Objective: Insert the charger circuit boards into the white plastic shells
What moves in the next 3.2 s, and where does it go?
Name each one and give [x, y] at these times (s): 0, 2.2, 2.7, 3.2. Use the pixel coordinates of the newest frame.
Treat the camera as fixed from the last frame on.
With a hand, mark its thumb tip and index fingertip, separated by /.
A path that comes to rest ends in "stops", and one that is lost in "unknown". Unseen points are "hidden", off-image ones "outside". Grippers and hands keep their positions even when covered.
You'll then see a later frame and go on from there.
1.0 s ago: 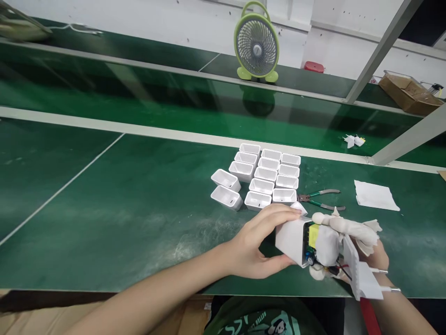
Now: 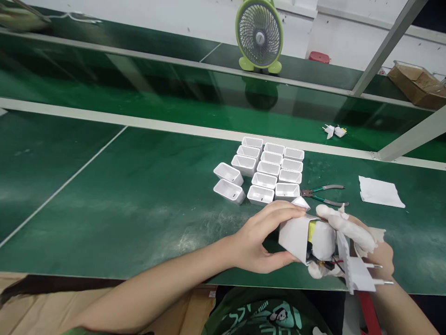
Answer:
white plastic shell: [294, 238] hidden hidden [348, 263]
charger circuit board with white plug cap: [321, 242] hidden hidden [337, 245]

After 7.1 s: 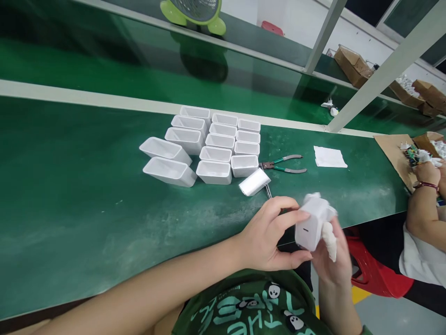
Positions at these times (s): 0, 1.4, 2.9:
white plastic shell: [309, 229] [270, 231] [249, 100]
charger circuit board with white plug cap: [317, 205] [256, 227] [250, 84]
white plastic shell: [254, 182] [254, 182] [259, 196]
charger circuit board with white plug cap: [330, 109] [330, 109] [284, 110]
left hand: [312, 260]/[310, 216] [235, 273]/[248, 207] [243, 213]/[258, 193]
right hand: [326, 226]/[319, 212] [279, 251]/[279, 228] [299, 130]/[293, 126]

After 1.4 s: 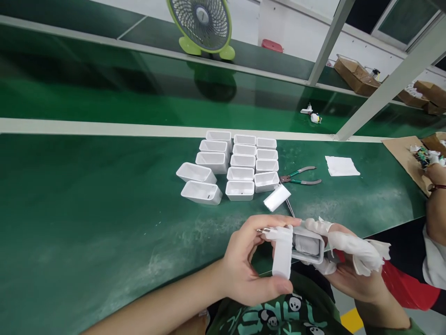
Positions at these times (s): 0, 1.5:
white plastic shell: [307, 246] [262, 116]
charger circuit board with white plug cap: [301, 245] [262, 102]
white plastic shell: [277, 197] [285, 210]
charger circuit board with white plug cap: [313, 115] [297, 124]
left hand: [289, 288]/[288, 226] [270, 227]/[284, 207]
right hand: [309, 263]/[310, 241] [310, 141]/[303, 137]

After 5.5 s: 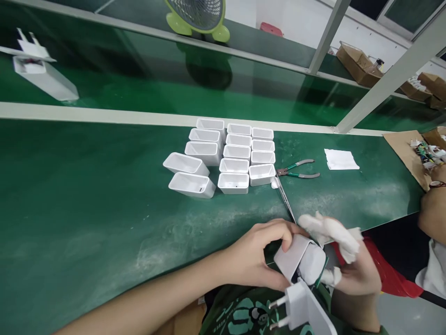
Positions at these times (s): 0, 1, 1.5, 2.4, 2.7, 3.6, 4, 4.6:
white plastic shell: [293, 257] [338, 228] [337, 230] [323, 223] [343, 229] [324, 233] [347, 239] [341, 228]
charger circuit board with white plug cap: hidden [338, 222] [339, 222] [335, 221] [368, 230] [348, 230] [338, 238] [334, 232]
left hand: [297, 283]/[280, 256] [338, 223]/[349, 221] [341, 245]/[344, 238] [326, 233]/[328, 199] [324, 229]/[328, 202] [344, 278]/[336, 211] [339, 271]/[335, 220] [339, 258]/[333, 216]

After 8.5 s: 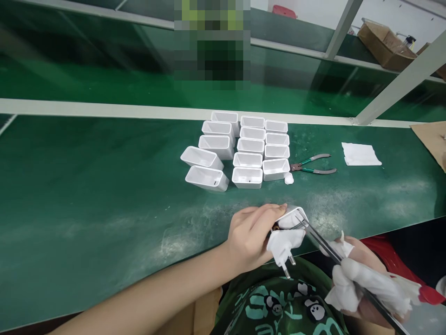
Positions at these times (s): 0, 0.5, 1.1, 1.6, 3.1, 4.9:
white plastic shell: [292, 221] [290, 219] [301, 212] [309, 100] hidden hidden
charger circuit board with white plug cap: [289, 231] [287, 226] [289, 217] [311, 87] hidden hidden
metal tweezers: hidden [361, 235] [317, 221] stops
left hand: [298, 232]/[289, 215] [299, 232]/[291, 211] [290, 221]/[283, 200] [284, 194]/[276, 196] [285, 192]/[277, 199] [252, 163]/[260, 172]

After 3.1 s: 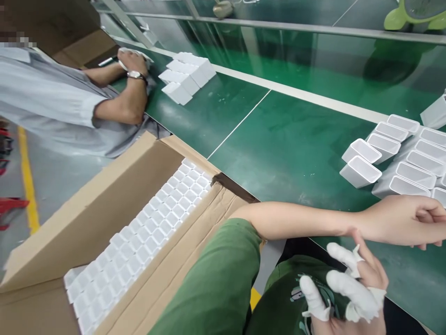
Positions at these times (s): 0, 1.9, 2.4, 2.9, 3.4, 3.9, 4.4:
white plastic shell: [360, 172] [360, 172] [360, 172] [360, 172] [363, 169] [378, 174] outside
white plastic shell: [362, 152] [362, 152] [362, 152] [367, 154] [373, 157] [385, 157] outside
small white pad: [440, 220] [440, 220] [440, 220] [440, 220] [440, 220] outside outside
left hand: outside outside/[441, 194] outside/[440, 187] outside/[445, 143] [371, 184]/[383, 142] [402, 189]/[393, 132] outside

